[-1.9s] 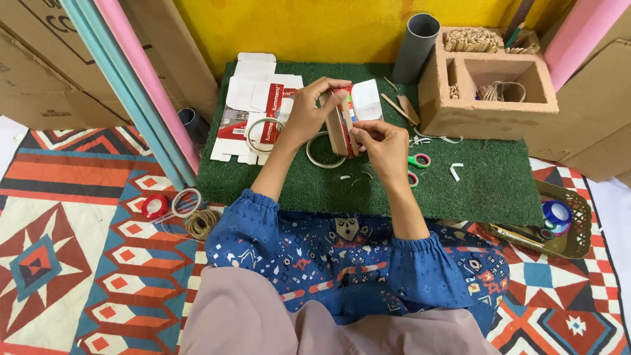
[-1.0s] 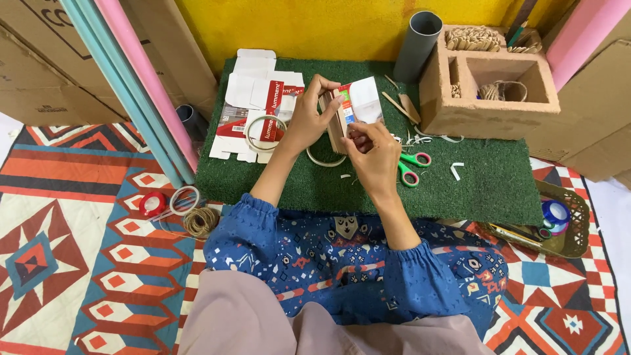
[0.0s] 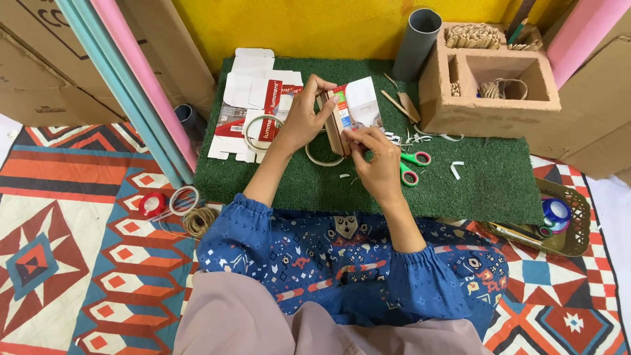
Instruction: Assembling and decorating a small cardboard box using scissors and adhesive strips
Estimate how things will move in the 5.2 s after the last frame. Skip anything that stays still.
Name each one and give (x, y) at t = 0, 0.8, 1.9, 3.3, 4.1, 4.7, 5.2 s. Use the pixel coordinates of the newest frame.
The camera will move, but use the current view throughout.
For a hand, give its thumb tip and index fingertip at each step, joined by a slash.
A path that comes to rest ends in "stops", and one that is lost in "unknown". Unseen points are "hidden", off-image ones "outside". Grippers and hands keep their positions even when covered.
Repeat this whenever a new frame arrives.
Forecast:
small open cardboard box clad with craft sticks: (350, 112) (352, 112) (357, 114) (363, 90) (358, 90) (360, 90) (364, 91)
left hand: (337, 98)/(332, 89) (338, 101)/(330, 91) (333, 138)/(347, 83) (367, 55)/(358, 20) (342, 112)/(332, 92) (340, 112)/(333, 98) (332, 102)/(336, 96)
right hand: (353, 145)/(344, 131) (344, 147)/(342, 135) (342, 162)/(342, 149) (353, 129)/(405, 93) (362, 125)/(379, 99) (370, 123)/(378, 120) (360, 133)/(362, 129)

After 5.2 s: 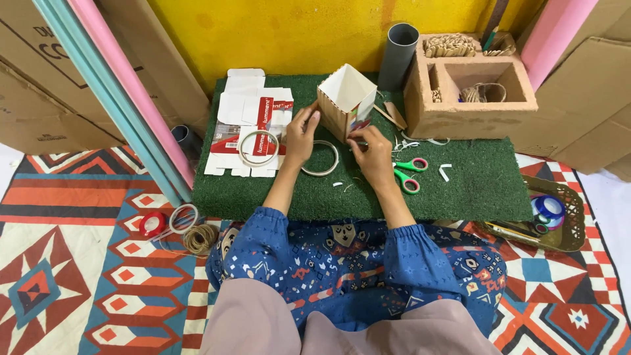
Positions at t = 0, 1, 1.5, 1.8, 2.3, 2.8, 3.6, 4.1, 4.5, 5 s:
green-handled scissors: (404, 172) (404, 172) (404, 172) (401, 170) (405, 169) (376, 171) (361, 172) (361, 174) (372, 170) (386, 171)
thin roll of white double-sided tape: (318, 158) (318, 158) (315, 157) (313, 157) (332, 155) (330, 150) (330, 151) (331, 150) (330, 156) (326, 160)
left hand: (319, 114)/(322, 108) (332, 135)/(311, 95) (331, 173)/(335, 162) (327, 164)/(332, 161) (344, 157)/(349, 151) (334, 157)/(343, 151) (331, 162)/(344, 153) (333, 163)/(345, 152) (334, 166)/(347, 152) (345, 161)/(358, 148)
right hand: (347, 142)/(349, 137) (367, 138)/(371, 119) (369, 141)/(362, 135) (416, 180)/(418, 169) (420, 185)/(421, 167) (385, 192)/(390, 162) (371, 186)/(375, 173) (371, 190)/(371, 174) (379, 188)/(384, 164) (391, 174)/(390, 161)

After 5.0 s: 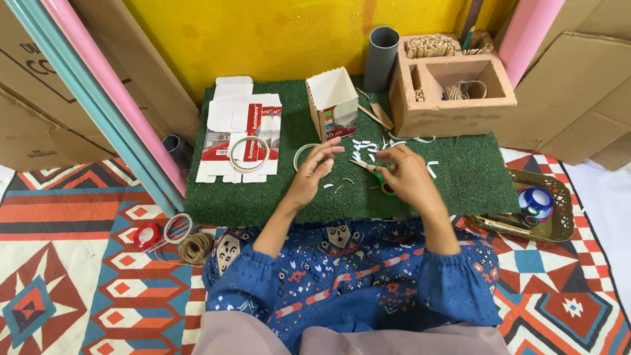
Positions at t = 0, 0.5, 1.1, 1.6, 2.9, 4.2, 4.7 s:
green-handled scissors: (375, 171) (389, 179) stops
wooden craft stick: hidden hidden hidden hidden (369, 145) (345, 165) (346, 164)
short strip of white adhesive tape: (336, 146) (366, 144) hidden hidden hidden (349, 167) (349, 165)
left hand: (334, 162)/(346, 149) (351, 146)/(371, 136) (412, 73)/(420, 62) (410, 51)/(403, 53) (357, 140)/(358, 136) (343, 158)/(341, 156) (345, 161)/(344, 160)
right hand: (380, 173)/(378, 160) (371, 146)/(369, 141) (437, 96)/(439, 86) (438, 79)/(441, 66) (382, 156)/(395, 137) (356, 169)/(353, 172) (355, 170)/(355, 173)

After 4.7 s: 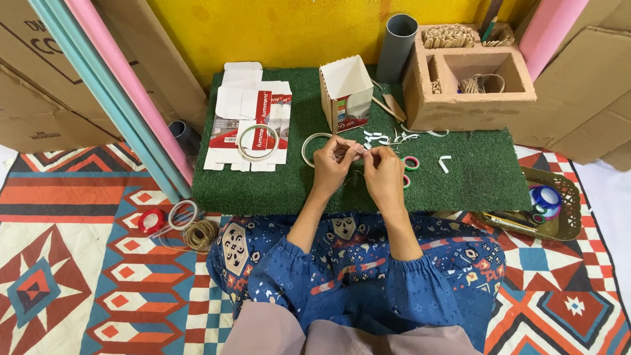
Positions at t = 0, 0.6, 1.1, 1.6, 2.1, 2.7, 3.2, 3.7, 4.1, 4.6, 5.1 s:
left hand: (357, 146)/(355, 145) (355, 145)/(354, 148) (363, 154)/(356, 144) (360, 155)/(348, 147) (354, 150)/(345, 139) (348, 145)/(345, 138) (343, 142)/(342, 145) (348, 144)/(344, 151) stops
right hand: (366, 156)/(366, 159) (365, 153)/(367, 160) (372, 153)/(369, 160) (371, 150)/(369, 158) (358, 152)/(362, 152) (360, 153)/(360, 151) (361, 144)/(361, 138) (354, 144)/(355, 142) stops

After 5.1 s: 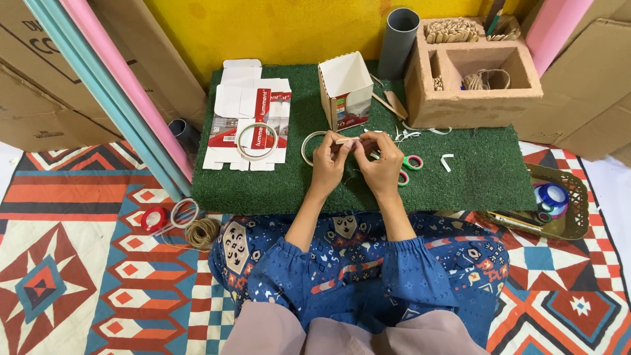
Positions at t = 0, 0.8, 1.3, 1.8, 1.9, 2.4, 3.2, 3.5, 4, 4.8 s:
right hand: (358, 142)/(360, 138) (356, 141)/(357, 141) (357, 142)/(358, 142) (360, 142)/(360, 144) (359, 142)/(360, 143) (361, 142)/(361, 144) (364, 140)/(364, 142) (361, 141)/(363, 142) (362, 142)/(363, 145) (370, 139)/(371, 139)

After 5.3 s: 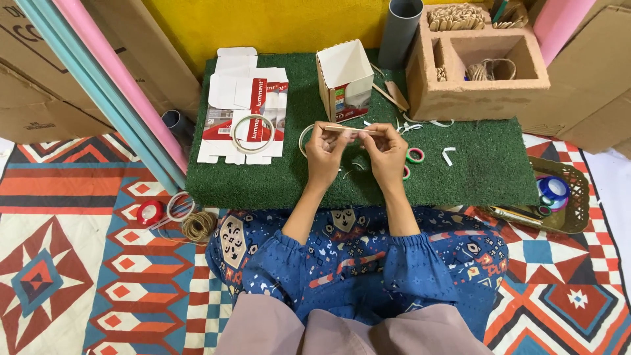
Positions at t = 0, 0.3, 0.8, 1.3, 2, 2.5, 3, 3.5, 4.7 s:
small open cardboard box clad with craft sticks: (344, 80) (344, 80) (344, 80) (344, 80) (344, 80) (344, 80) (344, 80) (344, 80) (342, 67)
wooden craft stick: (352, 130) (351, 131) (362, 113) (366, 107) (370, 101) (369, 101) (375, 103) (407, 98) (343, 86)
left hand: (349, 131)/(341, 128) (346, 129)/(344, 115) (366, 122)/(364, 121) (365, 118)/(367, 119) (374, 117)/(371, 114) (375, 115)/(375, 115) (375, 115)/(376, 117) (388, 125)/(385, 128) (328, 65)/(325, 60)
right hand: (360, 132)/(366, 129) (361, 140)/(358, 138) (376, 129)/(369, 118) (379, 127)/(370, 114) (382, 123)/(375, 110) (386, 123)/(377, 109) (387, 125)/(380, 114) (415, 119)/(410, 112) (350, 106)/(348, 96)

